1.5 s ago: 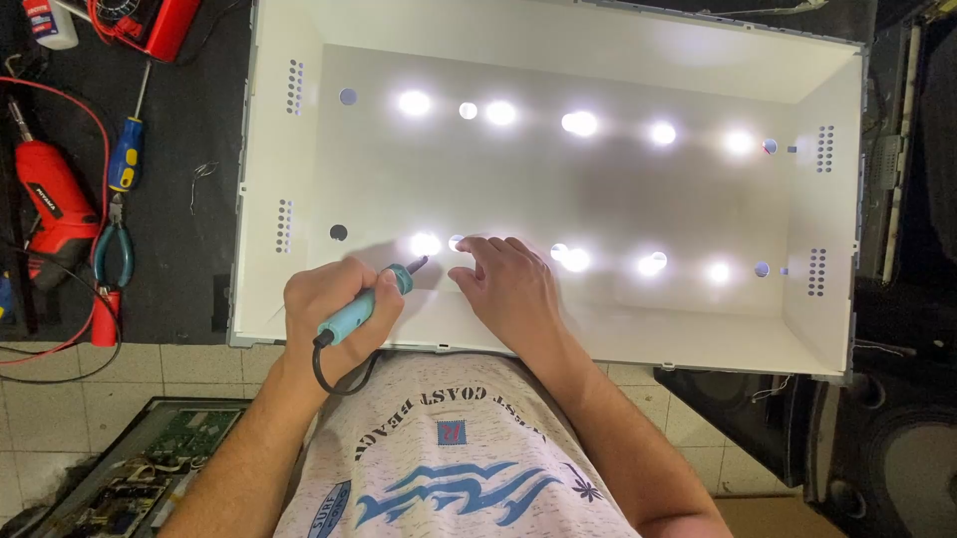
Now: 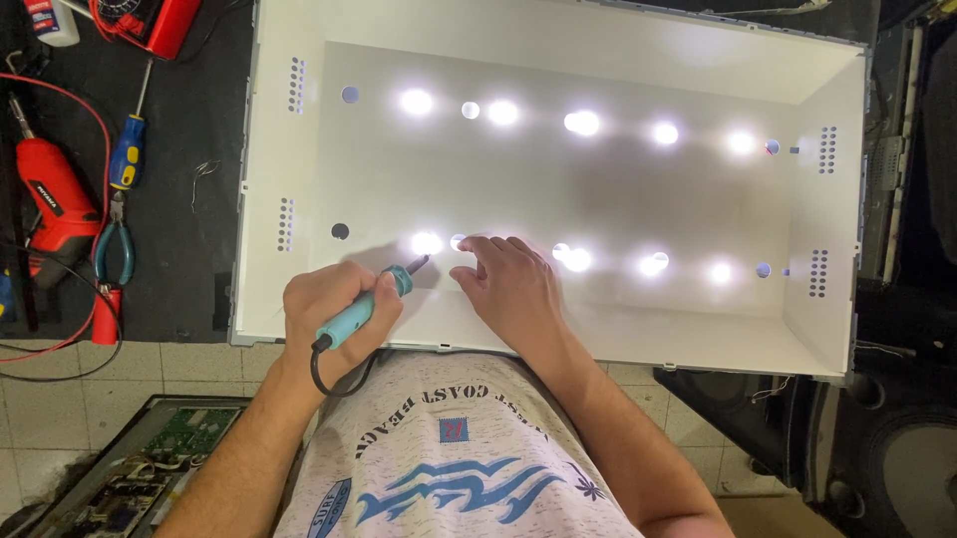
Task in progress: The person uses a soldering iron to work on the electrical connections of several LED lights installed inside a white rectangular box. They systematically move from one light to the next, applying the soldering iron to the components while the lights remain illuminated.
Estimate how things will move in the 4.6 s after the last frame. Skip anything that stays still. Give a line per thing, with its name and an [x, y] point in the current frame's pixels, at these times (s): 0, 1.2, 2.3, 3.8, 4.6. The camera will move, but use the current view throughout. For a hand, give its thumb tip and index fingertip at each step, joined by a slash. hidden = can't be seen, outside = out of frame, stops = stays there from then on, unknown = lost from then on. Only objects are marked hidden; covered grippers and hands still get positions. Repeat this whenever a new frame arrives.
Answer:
teal soldering iron: [368, 303] [354, 297] [365, 302] [357, 295] [340, 264]
left hand: [389, 274]/[372, 309] [369, 267]/[357, 301] [386, 271]/[369, 307] [375, 264]/[360, 301] [360, 235]/[346, 265]

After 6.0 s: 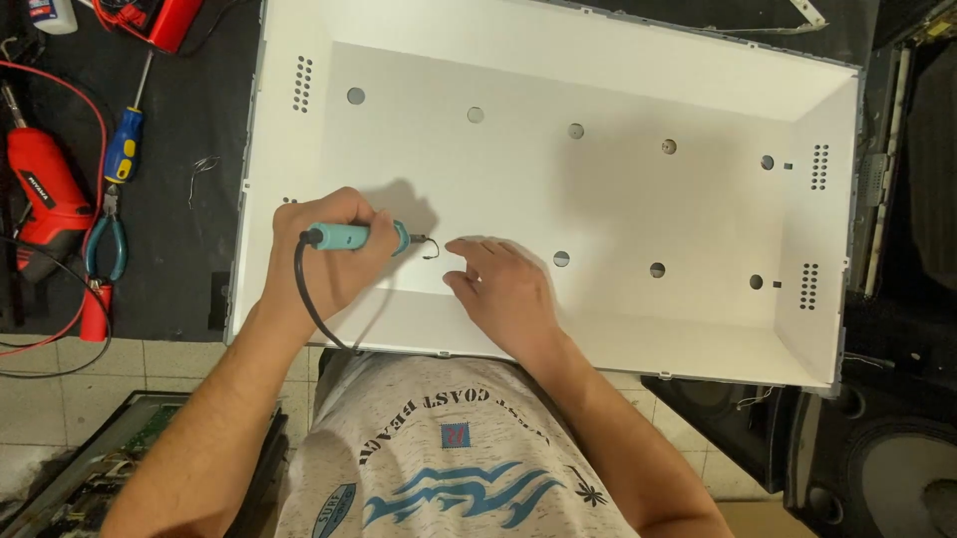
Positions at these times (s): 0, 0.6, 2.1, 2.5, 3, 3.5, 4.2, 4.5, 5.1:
teal soldering iron: [363, 238] [356, 235] [351, 237] [357, 234] [357, 236] [354, 240] [327, 253] [334, 259] [342, 255]
left hand: [381, 212]/[371, 242] [377, 211]/[364, 241] [366, 215]/[357, 245] [372, 212]/[363, 240] [367, 213]/[358, 245] [365, 218]/[356, 251] [341, 227]/[334, 257] [344, 232]/[339, 259] [353, 230]/[347, 259]
right hand: [453, 270]/[452, 248] [452, 270]/[446, 247] [450, 268]/[445, 246] [436, 248]/[435, 242] [447, 248]/[446, 243] stops

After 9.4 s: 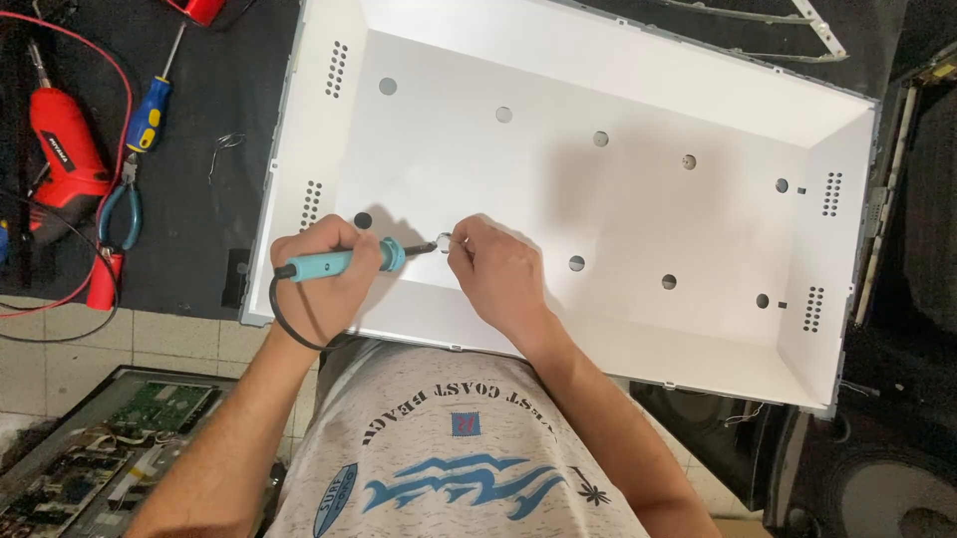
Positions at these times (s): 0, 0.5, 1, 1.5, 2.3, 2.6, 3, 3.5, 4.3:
teal soldering iron: [354, 260] [357, 262] [360, 265] [360, 266] [369, 273] [376, 282] [382, 291] [186, 290] [39, 371]
small white cut-out disc: [444, 244] [444, 242] [443, 242] [443, 242] [444, 241] [443, 241] [449, 238] [460, 192] [90, 187]
left hand: [365, 234]/[362, 263] [367, 237]/[363, 264] [367, 238]/[364, 267] [368, 240]/[367, 267] [378, 244]/[375, 277] [385, 252]/[382, 286] [392, 260]/[385, 295] [141, 275]/[147, 290] outside/[16, 362]
right hand: [465, 244]/[461, 242] [465, 244]/[461, 242] [465, 243]/[460, 241] [465, 244]/[460, 242] [465, 244]/[460, 241] [465, 243]/[461, 241] [471, 240]/[466, 237] [473, 198]/[473, 209] [236, 125]/[233, 113]

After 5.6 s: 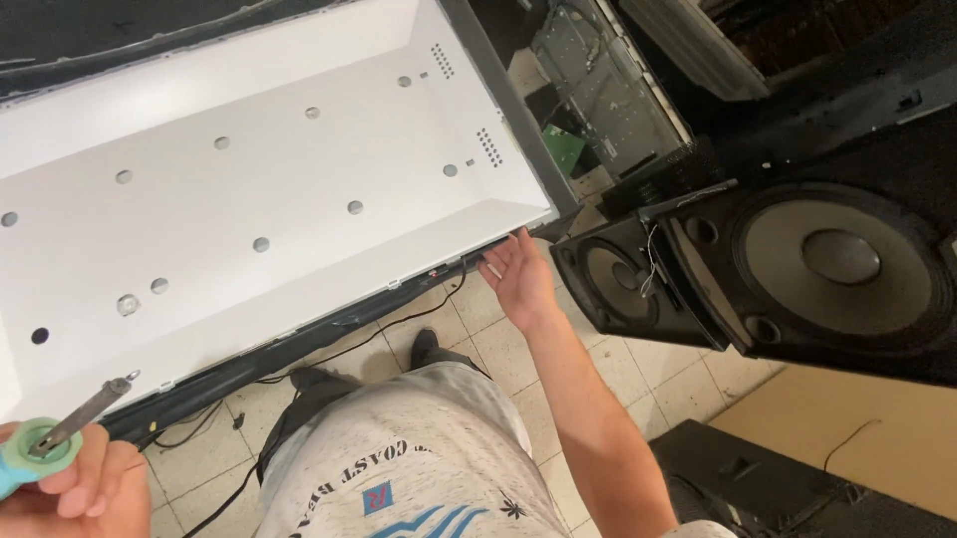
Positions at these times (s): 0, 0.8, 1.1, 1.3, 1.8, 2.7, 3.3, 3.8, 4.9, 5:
teal soldering iron: [42, 447] [43, 424] [31, 425] [26, 430] [28, 436] outside outside outside outside outside
left hand: [1, 450]/[12, 453] outside/[10, 433] outside outside outside outside outside outside outside outside
right hand: [524, 231]/[512, 238] [512, 234]/[497, 250] [510, 228]/[480, 236] [509, 221]/[476, 232] [510, 221]/[482, 238] [524, 219]/[488, 242] [516, 216]/[484, 237] [498, 230]/[493, 236] [436, 167]/[463, 148] [347, 156]/[347, 141]

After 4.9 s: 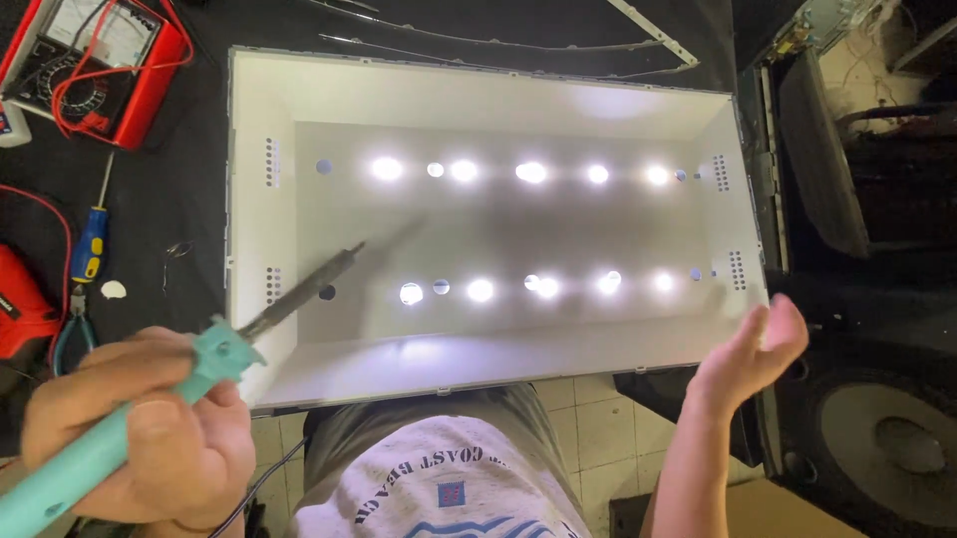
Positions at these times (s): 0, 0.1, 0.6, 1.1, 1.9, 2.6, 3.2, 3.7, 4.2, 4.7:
teal soldering iron: [202, 371] [288, 373] [445, 321] [448, 305] [464, 296] [477, 293] [483, 297] [490, 300] [497, 302] [499, 304]
left hand: [154, 390]/[159, 370] [280, 359]/[272, 354] [457, 292]/[448, 314] [467, 284]/[450, 301] [479, 277]/[464, 296] [492, 273]/[477, 294] [498, 276]/[486, 296] [504, 278]/[491, 297] [512, 280]/[497, 300] [522, 285]/[501, 297]
right hand: [762, 309]/[787, 301] [687, 264]/[689, 250] [508, 300]/[504, 252] [509, 300]/[508, 256] [511, 300]/[516, 263] [519, 296]/[519, 260] stops

